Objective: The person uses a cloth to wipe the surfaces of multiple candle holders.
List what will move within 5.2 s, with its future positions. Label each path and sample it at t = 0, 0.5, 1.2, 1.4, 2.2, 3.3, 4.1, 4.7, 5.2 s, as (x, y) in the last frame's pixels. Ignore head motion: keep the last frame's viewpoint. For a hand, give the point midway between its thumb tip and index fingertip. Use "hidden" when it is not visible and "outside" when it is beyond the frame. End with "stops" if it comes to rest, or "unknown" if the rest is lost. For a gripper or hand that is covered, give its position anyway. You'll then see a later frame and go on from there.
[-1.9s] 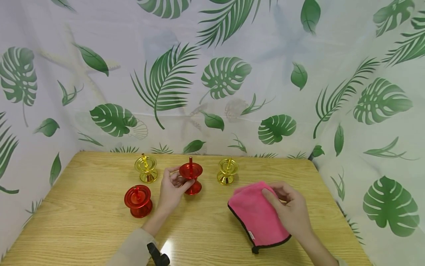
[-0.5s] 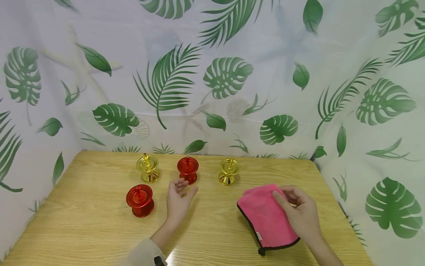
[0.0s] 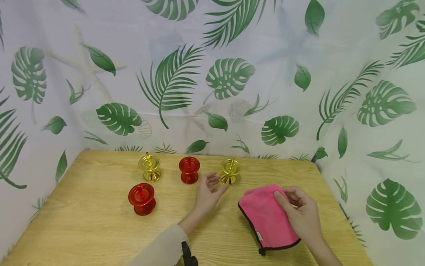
gold candle holder: (230, 171) (230, 170) (229, 170) (228, 173) (222, 182) (221, 200) (224, 208) (220, 207) (219, 205)
pink cloth with black trim: (268, 217) (269, 217) (268, 218) (268, 218) (267, 217) (259, 215) (256, 224) (242, 216) (239, 212)
left hand: (227, 175) (235, 167) (236, 165) (235, 166) (230, 175) (233, 194) (236, 201) (234, 202) (231, 201)
right hand: (276, 186) (278, 186) (278, 187) (278, 187) (276, 186) (258, 184) (242, 191) (235, 203) (238, 205)

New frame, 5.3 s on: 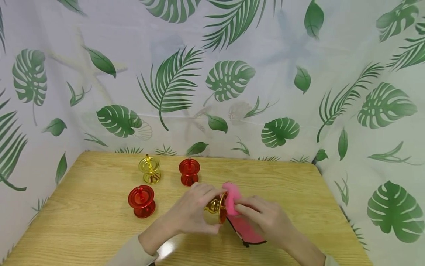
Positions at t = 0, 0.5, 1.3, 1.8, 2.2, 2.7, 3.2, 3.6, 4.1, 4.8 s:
pink cloth with black trim: (240, 219) (242, 224) (240, 233) (240, 226) (240, 226) (242, 229) (241, 233) (242, 232) (246, 228) (242, 227)
right hand: (241, 206) (237, 204) (233, 197) (233, 208) (238, 206) (235, 205) (233, 197) (233, 202) (248, 197) (244, 201)

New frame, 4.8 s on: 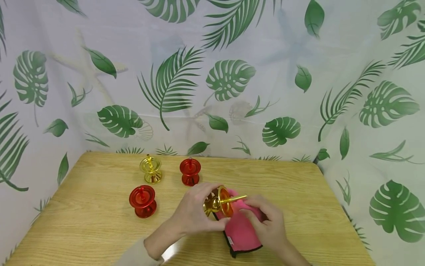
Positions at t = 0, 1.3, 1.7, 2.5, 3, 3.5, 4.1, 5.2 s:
pink cloth with black trim: (242, 227) (238, 238) (244, 234) (240, 237) (238, 237) (239, 235) (240, 239) (237, 238)
right hand: (245, 201) (237, 202) (246, 199) (238, 200) (239, 208) (241, 210) (240, 206) (237, 207)

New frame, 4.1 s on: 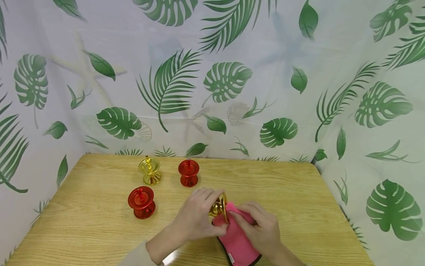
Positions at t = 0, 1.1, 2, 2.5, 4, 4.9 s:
pink cloth with black trim: (238, 238) (234, 237) (237, 239) (246, 232) (239, 228) (243, 220)
left hand: (231, 201) (230, 202) (232, 204) (228, 202) (231, 188) (230, 190)
right hand: (238, 206) (234, 207) (238, 209) (252, 198) (244, 203) (245, 197)

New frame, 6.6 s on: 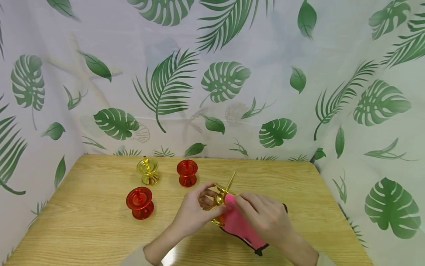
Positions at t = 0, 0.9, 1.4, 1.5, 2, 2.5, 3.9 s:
gold candle holder: (220, 200) (217, 196) (221, 204) (222, 206) (225, 217) (226, 221) (217, 219)
pink cloth with black trim: (242, 224) (247, 226) (256, 216) (256, 215) (249, 209) (246, 213) (232, 201)
left hand: (228, 189) (223, 190) (225, 201) (226, 202) (229, 210) (228, 213) (222, 211)
right hand: (240, 196) (258, 199) (264, 187) (263, 185) (248, 184) (238, 194) (236, 216)

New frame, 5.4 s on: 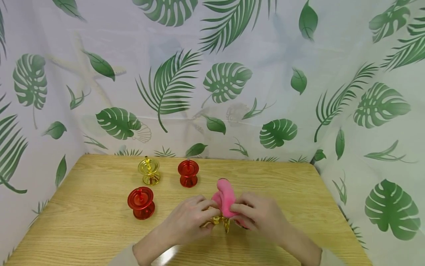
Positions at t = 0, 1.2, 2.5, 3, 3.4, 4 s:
gold candle holder: (221, 221) (223, 217) (218, 197) (221, 200) stops
pink cloth with black trim: (227, 200) (243, 224) (231, 225) (237, 221) (236, 215) (240, 223)
left hand: (221, 211) (226, 211) (225, 186) (225, 188) stops
right hand: (235, 208) (246, 193) (245, 192) (244, 190) (235, 201) (241, 193)

